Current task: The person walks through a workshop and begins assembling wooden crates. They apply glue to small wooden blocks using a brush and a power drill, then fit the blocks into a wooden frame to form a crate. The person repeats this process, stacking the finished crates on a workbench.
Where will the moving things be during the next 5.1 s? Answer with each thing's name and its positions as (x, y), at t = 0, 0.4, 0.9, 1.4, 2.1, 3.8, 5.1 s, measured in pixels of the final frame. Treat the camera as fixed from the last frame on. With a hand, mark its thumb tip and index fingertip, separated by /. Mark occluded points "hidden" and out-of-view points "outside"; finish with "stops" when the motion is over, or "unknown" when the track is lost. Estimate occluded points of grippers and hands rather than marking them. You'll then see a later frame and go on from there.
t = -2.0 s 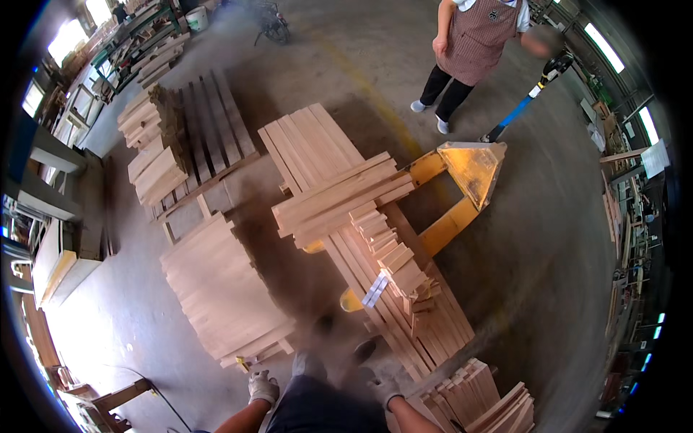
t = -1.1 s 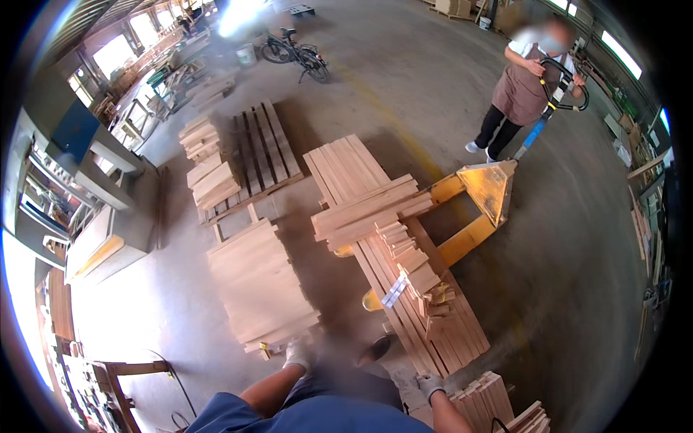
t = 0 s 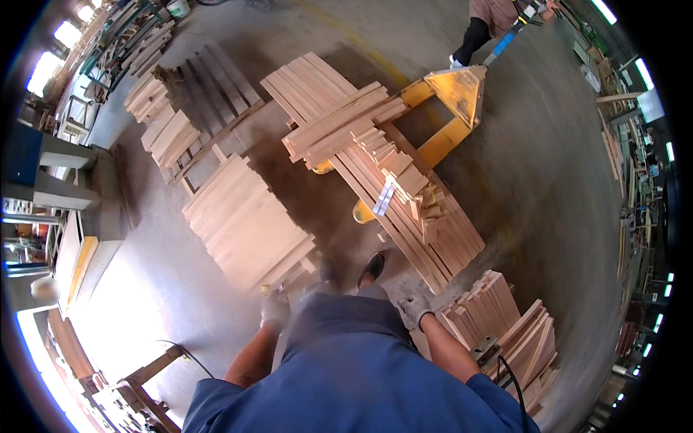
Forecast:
left hand: (282, 296)/(280, 291) (293, 296)/(284, 291) (291, 288)/(285, 280) (294, 284)/(287, 275) (297, 284)/(289, 275) (299, 288)/(291, 279) (294, 285)/(287, 274)
right hand: (400, 303)/(402, 304) (398, 310)/(400, 311) (390, 317)/(392, 319) (387, 319)/(388, 321) (389, 319)/(389, 321) (390, 315)/(392, 316) (388, 319)/(388, 320)

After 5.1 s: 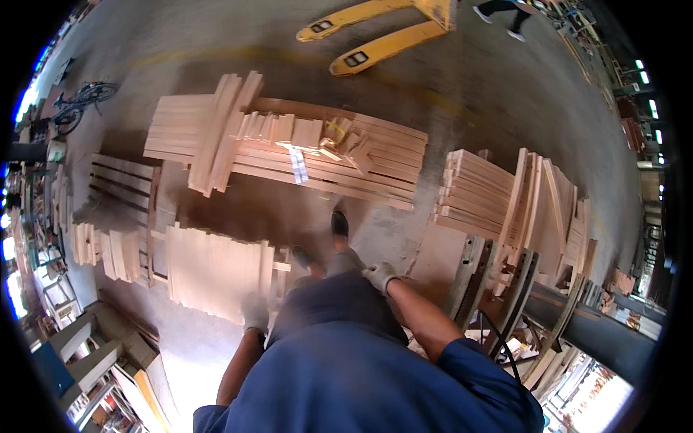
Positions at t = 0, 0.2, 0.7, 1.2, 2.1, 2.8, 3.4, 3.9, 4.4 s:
left hand: (265, 299)/(256, 293) (264, 298)/(255, 293) (265, 301)/(255, 295) (261, 291)/(253, 288) (268, 295)/(266, 297) (264, 309)/(268, 315) (277, 307)/(278, 304) (277, 306)/(280, 304) (272, 302)/(276, 301)
right hand: (363, 273)/(367, 272) (364, 272)/(367, 272) (362, 269)/(364, 270) (359, 259)/(361, 256) (365, 253)/(367, 253) (359, 238)/(365, 239) (366, 238)/(370, 236) (362, 241)/(368, 239) (361, 245)/(368, 242)

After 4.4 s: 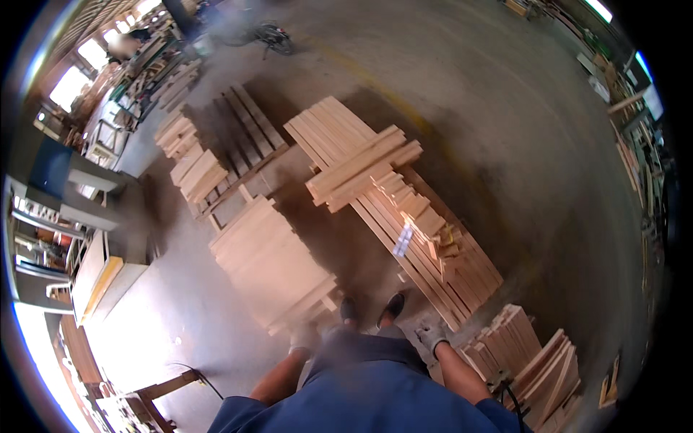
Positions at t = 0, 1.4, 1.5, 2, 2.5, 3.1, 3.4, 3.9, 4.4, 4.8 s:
left hand: (316, 325)/(316, 326) (319, 316)/(321, 312) (322, 316)/(323, 313) (324, 308)/(323, 307) (318, 322)/(318, 320) (303, 315)/(302, 315) (310, 292)/(305, 298) (355, 263)/(342, 268) (382, 245)/(369, 245) (357, 239)/(351, 239)
right hand: (414, 331)/(419, 333) (412, 344)/(411, 346) (411, 343)/(411, 345) (411, 347)/(410, 348) (413, 339)/(412, 342) (406, 337)/(408, 338) (413, 337)/(412, 338) (418, 339)/(416, 343) (402, 342)/(398, 345) (409, 335)/(406, 339)

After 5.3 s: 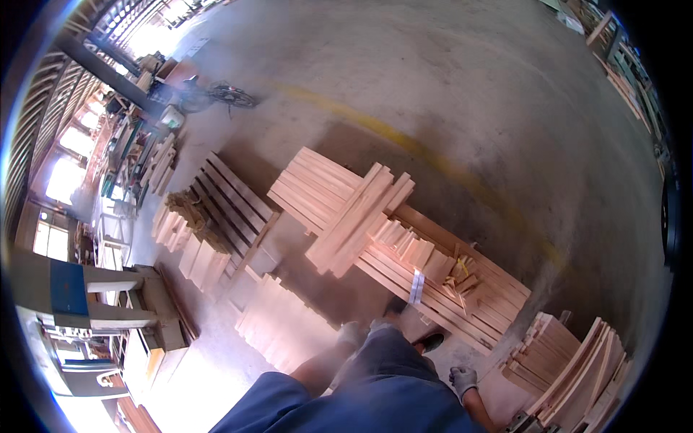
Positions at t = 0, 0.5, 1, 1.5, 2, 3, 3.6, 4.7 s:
left hand: (368, 329)/(360, 330) (363, 331)/(364, 330) (363, 324)/(368, 321) (372, 323)/(372, 322) (366, 318)/(371, 313) (384, 335)/(383, 331) (392, 317)/(395, 314) (416, 363)/(415, 360)
right hand: (451, 368)/(449, 370) (452, 364)/(451, 368) (453, 364)/(450, 368) (451, 367)/(449, 370) (443, 371)/(440, 373) (414, 400)/(409, 402) (390, 406)/(386, 406) (357, 415)/(352, 412)

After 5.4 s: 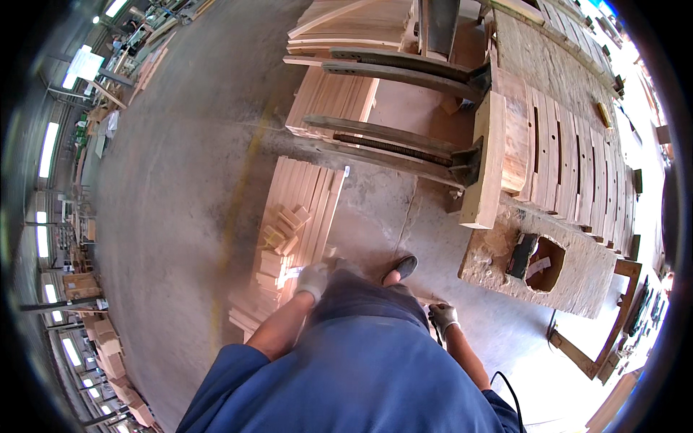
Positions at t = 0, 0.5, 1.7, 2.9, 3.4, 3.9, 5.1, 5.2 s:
left hand: (326, 268)/(326, 267) (317, 278)/(320, 273) (306, 292)/(306, 293) (297, 320)/(299, 320) (325, 331)/(325, 331) (341, 309)/(334, 308) (333, 302)/(327, 307) (334, 303)/(326, 307)
right hand: (430, 305)/(428, 308) (427, 305)/(425, 309) (408, 322)/(408, 324) (410, 296)/(410, 298) (358, 238)/(361, 240) (343, 225)/(346, 229) (334, 215)/(342, 216) (335, 215)/(342, 217)

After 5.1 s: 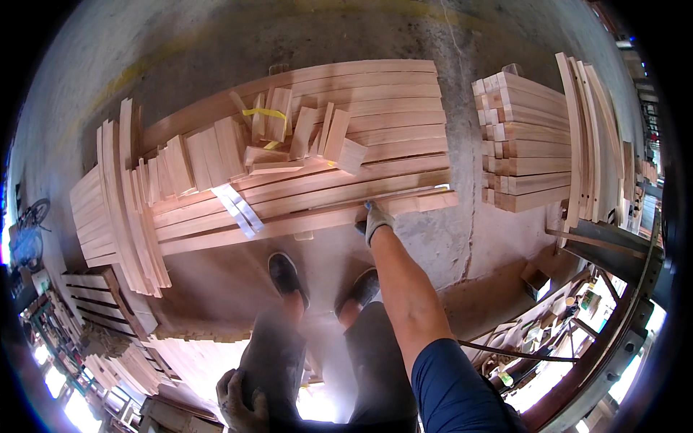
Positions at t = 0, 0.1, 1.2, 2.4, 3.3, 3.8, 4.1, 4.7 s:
left hand: (265, 394)/(240, 371) (264, 393)/(239, 369) (285, 374)/(284, 352) (387, 393)/(387, 386) (371, 406)/(365, 399) outside outside outside
right hand: (367, 197)/(368, 207) (367, 198)/(367, 208) (390, 374)/(393, 367) outside outside outside outside outside

